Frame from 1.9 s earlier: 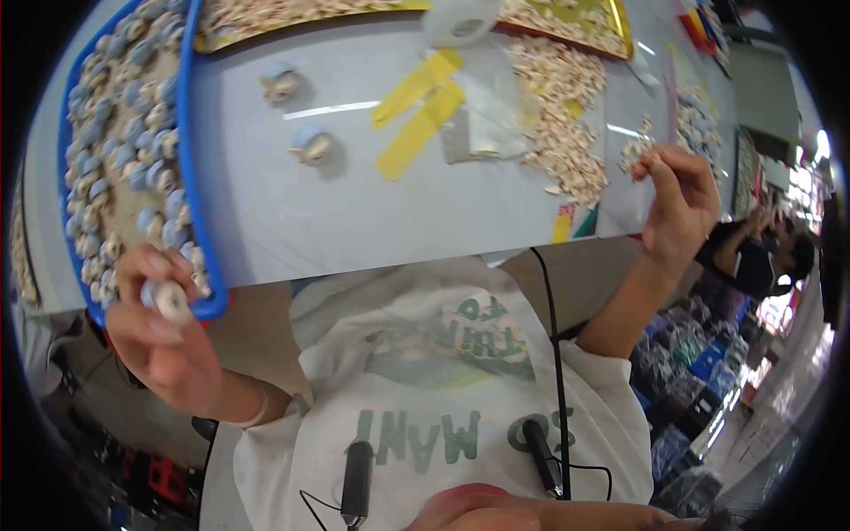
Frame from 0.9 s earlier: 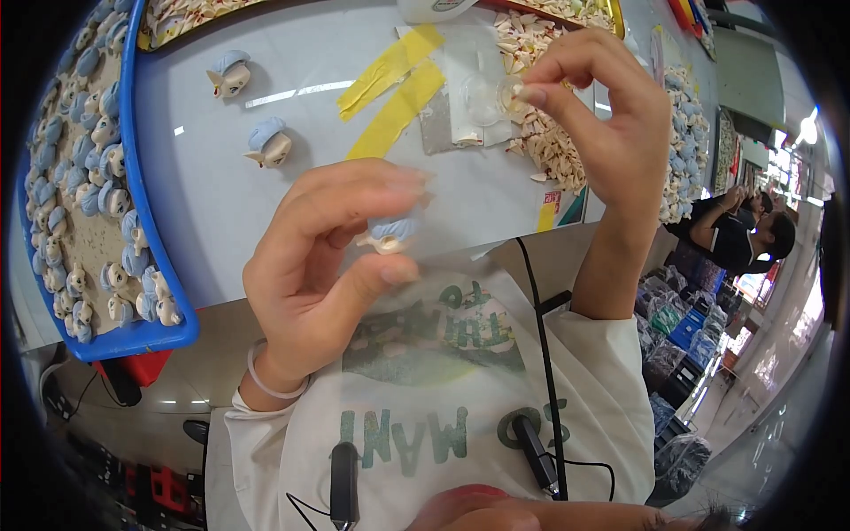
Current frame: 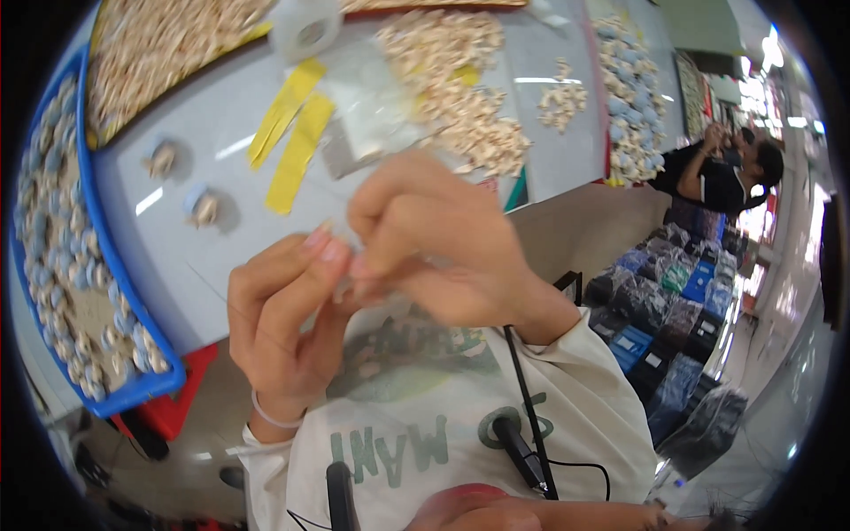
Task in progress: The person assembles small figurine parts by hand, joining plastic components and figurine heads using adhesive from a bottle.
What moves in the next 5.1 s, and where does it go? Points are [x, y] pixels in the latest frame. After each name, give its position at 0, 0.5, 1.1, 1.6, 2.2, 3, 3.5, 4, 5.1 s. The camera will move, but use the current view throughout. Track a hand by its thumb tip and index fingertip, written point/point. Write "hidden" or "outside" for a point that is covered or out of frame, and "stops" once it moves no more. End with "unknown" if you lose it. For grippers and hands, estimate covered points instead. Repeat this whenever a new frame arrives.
blue-haired figurine head: [283, 244] [246, 211] [238, 217] stops
tray of blue figurine heads: [628, 93] [613, 92] [610, 89] [624, 99] outside hidden hidden hidden hidden
empty silver tray with yellow tape: hidden hidden hidden hidden hidden hidden hidden outside [634, 88]
left hand: [362, 284]/[344, 260] [245, 232]/[224, 198] [240, 235]/[206, 206] [91, 270]/[64, 245] unknown
right hand: [369, 282]/[376, 263] [633, 186]/[625, 178] [628, 177]/[623, 166] [654, 178]/[651, 165] [730, 97]/[723, 84] unknown

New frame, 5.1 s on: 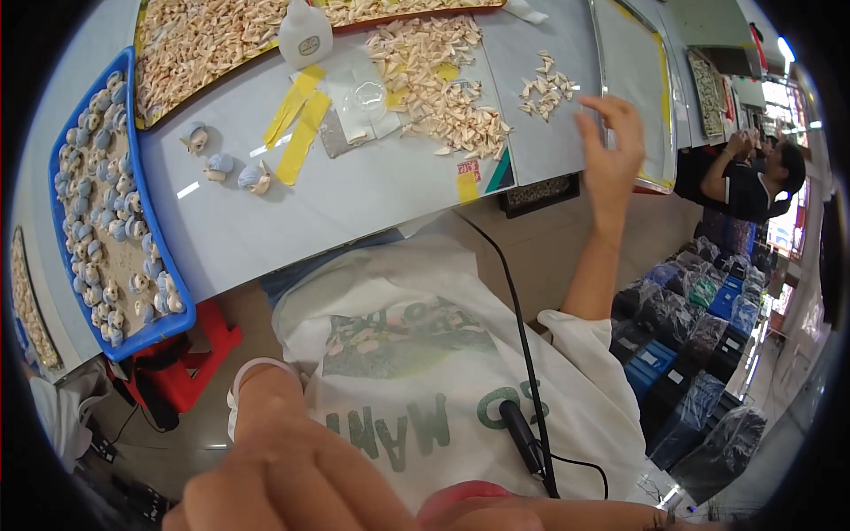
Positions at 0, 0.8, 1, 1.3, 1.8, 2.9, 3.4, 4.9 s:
blue-haired figurine head: [255, 178] [245, 183] [241, 180] [229, 171] stops
blue-haired figurine head: hidden hidden hidden hidden [162, 259] [344, 225] [360, 223] [264, 149]
small cream ear piece: hidden hidden hidden [532, 105] hidden [394, 92] [343, 193] hidden
right hand: [593, 118]/[602, 102] [552, 108]/[552, 101] [550, 108]/[550, 102] [547, 104]/[550, 98] [572, 102]/[570, 94] [403, 92]/[402, 76] [345, 203]/[363, 167] [554, 80]/[554, 74]

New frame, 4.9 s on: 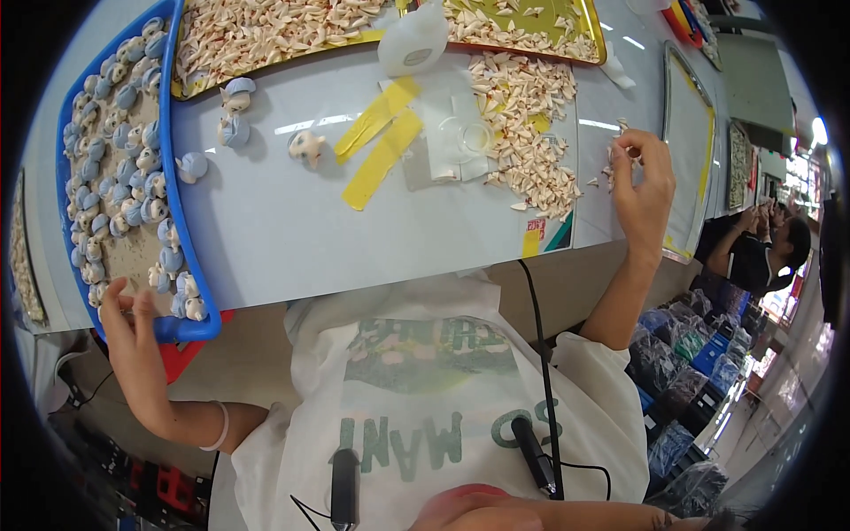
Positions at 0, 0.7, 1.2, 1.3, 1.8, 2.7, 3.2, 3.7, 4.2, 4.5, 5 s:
blue-haired figurine head: hidden [167, 309] [317, 249] [325, 246] [358, 244] [386, 283] [344, 231] [312, 189] [258, 188] stops
blue-haired figurine head: hidden hidden hidden hidden hidden hidden hidden hidden hidden [174, 283] [193, 328]
small cream ear piece: hidden [566, 124] [485, 135] [485, 133] [505, 205] [408, 294] hidden hidden hidden hidden hidden
small cream ear piece: hidden hidden hidden hidden hidden hidden hidden [606, 173] [600, 164] [595, 158] [587, 146]
left hand: [126, 291]/[115, 277] [150, 337]/[147, 279] [330, 281]/[313, 206] [342, 278]/[325, 205] [351, 266]/[346, 207] [411, 303]/[377, 254] [412, 287]/[407, 273] [330, 208]/[320, 171] [131, 295]/[123, 288] [181, 276]/[167, 252] [193, 360]/[177, 299]
right hand: [623, 148]/[625, 141] [577, 128]/[578, 117] [500, 133]/[501, 119] [500, 133]/[503, 120] [507, 217]/[530, 191] [412, 306]/[431, 277] [424, 289]/[437, 293] [609, 191]/[618, 176] [607, 179]/[610, 176] [629, 169]/[626, 164] [594, 152]/[600, 140]

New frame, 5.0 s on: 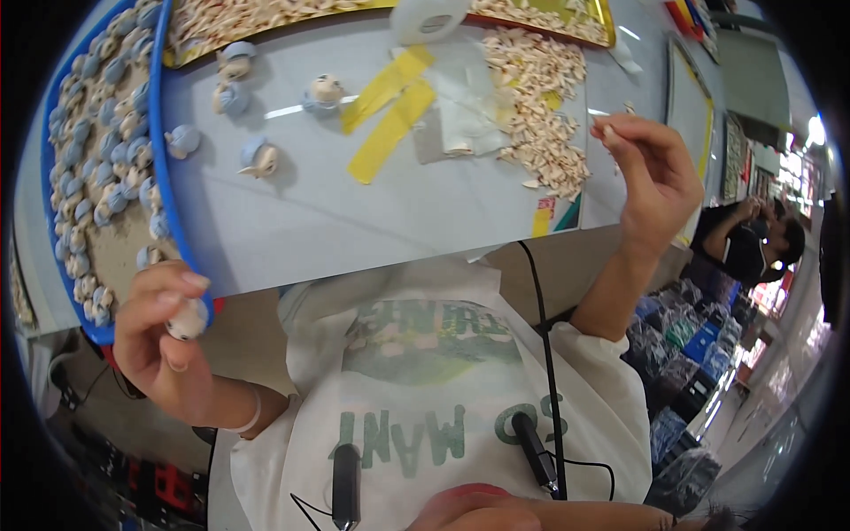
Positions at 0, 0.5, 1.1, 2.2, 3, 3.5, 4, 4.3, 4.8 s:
blue-haired figurine head: [187, 317] [341, 235] [410, 238] [424, 242] [273, 174] [212, 148] stops
blue-haired figurine head: hidden hidden hidden hidden hidden hidden [154, 245] [109, 264] [292, 254]
small cream ear piece: [604, 129] [500, 111] [490, 231] [479, 272] hidden hidden hidden hidden hidden
small cream ear piece: hidden hidden hidden hidden hidden hidden hidden [631, 129] [505, 106]
left hand: [189, 355]/[169, 286] [344, 267]/[322, 197] [428, 291]/[403, 197] [442, 271]/[420, 209] [412, 247]/[420, 216] [165, 202]/[148, 165] [168, 242]/[154, 228] [114, 279]/[107, 248] [270, 285]/[261, 210]
right hand: [611, 134]/[618, 123] [519, 111]/[522, 97] [490, 252]/[515, 205] [486, 297]/[510, 246] [450, 253]/[475, 237] [620, 158]/[624, 150] [645, 148]/[647, 139] [630, 136]/[637, 124] [529, 105]/[530, 94]

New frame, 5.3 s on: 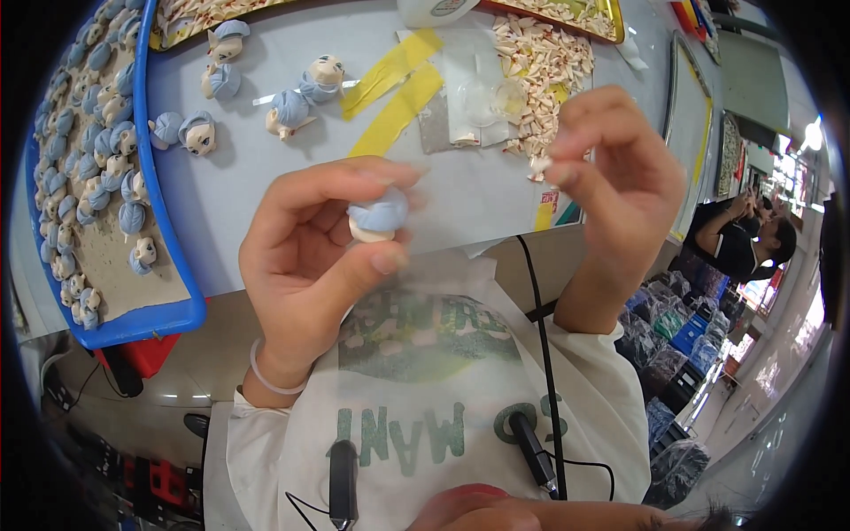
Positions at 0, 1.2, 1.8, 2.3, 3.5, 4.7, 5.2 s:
blue-haired figurine head: [377, 215] [327, 174] [309, 110] stops
blue-haired figurine head: [143, 255] [143, 255] [143, 255] [120, 274] [360, 220] [438, 244] [438, 270]
small cream ear piece: hidden hidden hidden hidden [568, 98] [517, 260] [460, 274]
left hand: [408, 264]/[369, 173] [347, 191]/[343, 150] [100, 295]/[80, 269] [133, 276]/[117, 253] [363, 276]/[353, 193] [447, 281]/[444, 203] [457, 285]/[441, 227]
right hand: [542, 171]/[561, 148] [545, 173]/[569, 157] [630, 131]/[632, 125] [653, 138]/[653, 128] [579, 96]/[586, 84] [516, 292]/[538, 238] [461, 285]/[486, 256]

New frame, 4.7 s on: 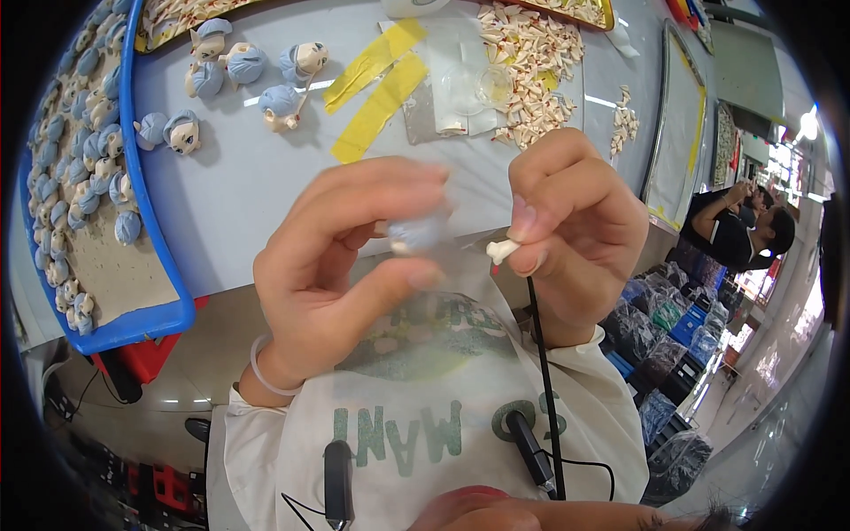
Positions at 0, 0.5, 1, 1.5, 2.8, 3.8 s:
blue-haired figurine head: [416, 234] [417, 261] [432, 250] [263, 151] [250, 134] [250, 134]
blue-haired figurine head: [127, 227] [127, 227] [127, 227] [127, 227] [279, 265] [329, 218]
small cream ear piece: [501, 250] [442, 266] hidden hidden hidden hidden
small cream ear piece: hidden hidden hidden hidden [599, 112] [500, 82]
left hand: [430, 274]/[422, 192] [441, 278]/[419, 217] [428, 264]/[423, 218] [263, 173]/[255, 127] [314, 318]/[267, 221] [318, 279]/[339, 174]
right hand: [500, 283]/[523, 225] [445, 278]/[468, 246] [453, 242]/[478, 225] [620, 128]/[626, 121] [606, 118]/[613, 105] [516, 83]/[516, 72]

